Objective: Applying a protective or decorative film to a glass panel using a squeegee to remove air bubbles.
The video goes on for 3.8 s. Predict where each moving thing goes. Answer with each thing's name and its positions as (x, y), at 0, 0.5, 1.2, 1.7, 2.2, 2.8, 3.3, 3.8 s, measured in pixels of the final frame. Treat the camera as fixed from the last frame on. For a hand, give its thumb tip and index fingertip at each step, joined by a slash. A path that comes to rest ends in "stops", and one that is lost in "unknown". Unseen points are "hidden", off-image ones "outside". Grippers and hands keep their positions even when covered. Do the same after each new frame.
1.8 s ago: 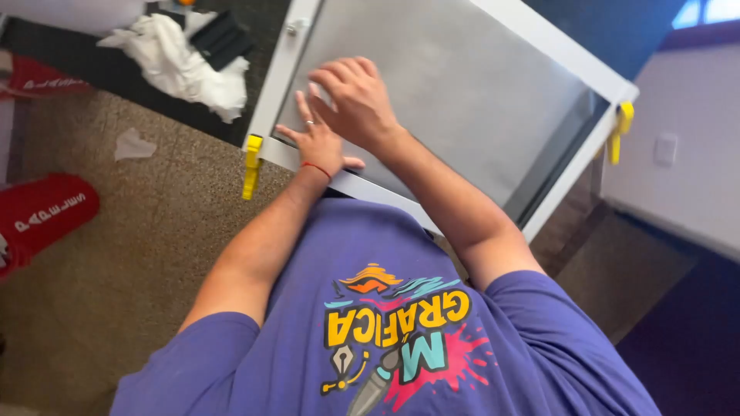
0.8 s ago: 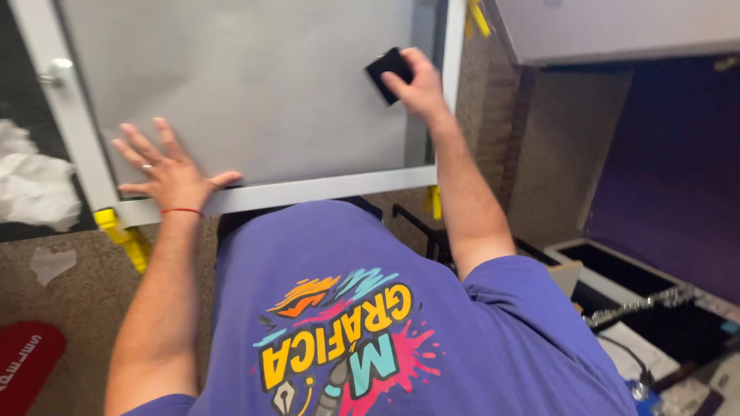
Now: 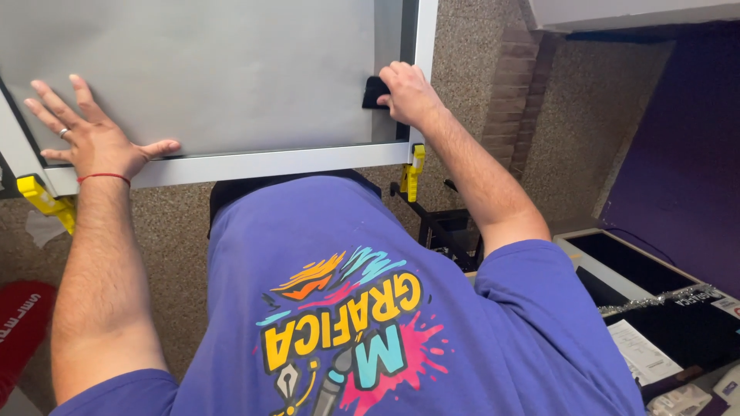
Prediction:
black squeegee: (379, 94) (379, 129) (379, 99) (363, 121) (386, 58) (366, 61) (378, 40) (361, 77)
frosted gray film sheet with white backing: (202, 69) (202, 74) (204, 77) (201, 56) (193, 51) (184, 39) (182, 45) (187, 30)
left hand: (182, 148)/(67, 78) (181, 150)/(66, 79) (180, 149)/(66, 79) (180, 150)/(63, 81) (178, 150)/(65, 81) (179, 150)/(65, 80) (179, 150)/(64, 80) (206, 113)/(165, 64)
right hand: (379, 100)/(386, 88) (380, 134)/(385, 124) (380, 103)/(382, 95) (366, 134)/(355, 115) (384, 73)/(396, 56) (371, 80)/(366, 52) (378, 68)/(385, 35) (354, 94)/(354, 65)

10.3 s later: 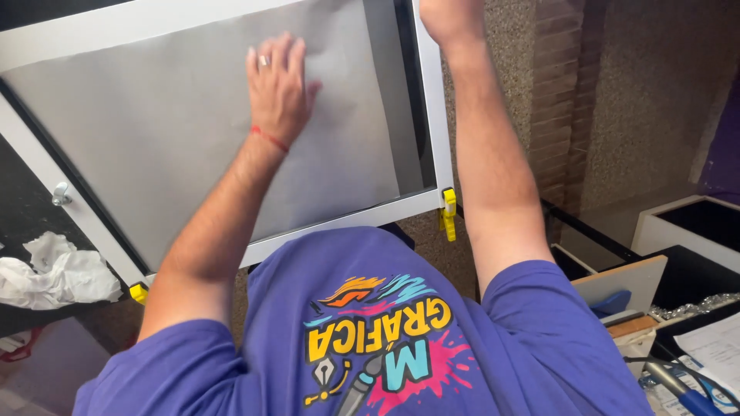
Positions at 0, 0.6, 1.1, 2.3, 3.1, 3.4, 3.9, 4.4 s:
black squeegee: hidden (396, 77) (405, 173) (458, 202) (409, 188) (415, 186) (477, 234) (538, 283)
frosted gray film sheet with white backing: (220, 127) (224, 137) (233, 155) (245, 164) (253, 177) (253, 177) (241, 217) (439, 207)
left hand: (319, 88)/(302, 44) (349, 185)/(338, 122) (349, 187)/(337, 121) (189, 226)/(139, 236) (193, 227)/(142, 240) (193, 228)/(140, 240) (164, 278)/(124, 266) (491, 336)/(514, 283)
right hand: (403, 24)/outside (394, 86)/(407, 71) (412, 172)/(411, 173) (445, 176)/(450, 184) (409, 191)/(415, 185) (425, 181)/(427, 183) (452, 198)/(440, 209) (548, 224)/(556, 230)

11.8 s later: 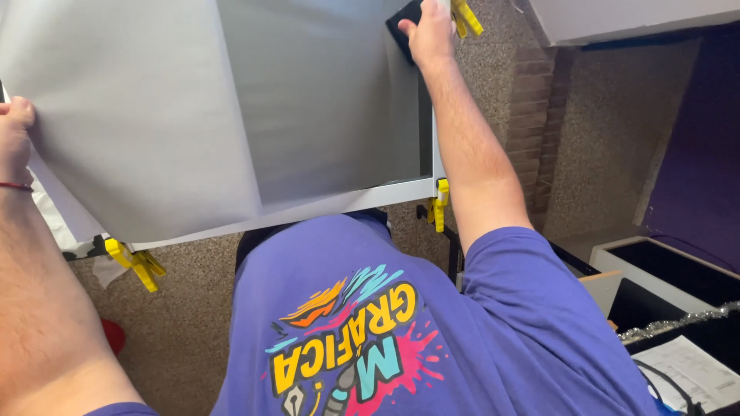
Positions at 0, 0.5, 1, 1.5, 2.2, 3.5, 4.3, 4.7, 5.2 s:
black squeegee: (406, 31) (397, 116) (393, 160) (416, 129) outside (389, 90) (394, 117) outside (381, 96)
frosted gray film sheet with white backing: (225, 104) (233, 99) (241, 94) (241, 91) (238, 93) (245, 99) (242, 96) (240, 100) (246, 97)
right hand: (402, 21)/(423, 17) (391, 118)/(408, 106) (391, 162)/(398, 153) (424, 137)/(405, 134) (407, 17)/outside (386, 94)/(402, 81) (391, 122)/(401, 111) outside (377, 102)/(392, 87)

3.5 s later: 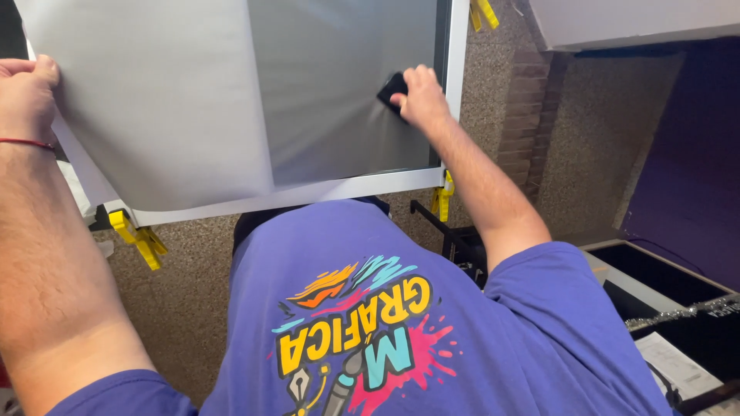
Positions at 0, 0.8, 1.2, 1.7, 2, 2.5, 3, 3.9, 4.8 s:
black squeegee: (394, 94) (399, 121) (415, 2) (385, 99) (370, 152) (385, 115) (373, 133) (351, 166) (393, 45)
left hand: (48, 55)/(42, 63) (53, 63)/(56, 72) (46, 64)/(47, 74) (53, 57)/(56, 68) (49, 55)/(43, 63) (55, 62)/(58, 72) (70, 64)/(74, 77) (73, 60)/(74, 66) (72, 74)/(72, 75)
right hand: (391, 98)/(408, 85) (395, 126)/(405, 115) outside (382, 104)/(397, 91) (368, 157)/(377, 148) (380, 124)/(388, 105) unknown

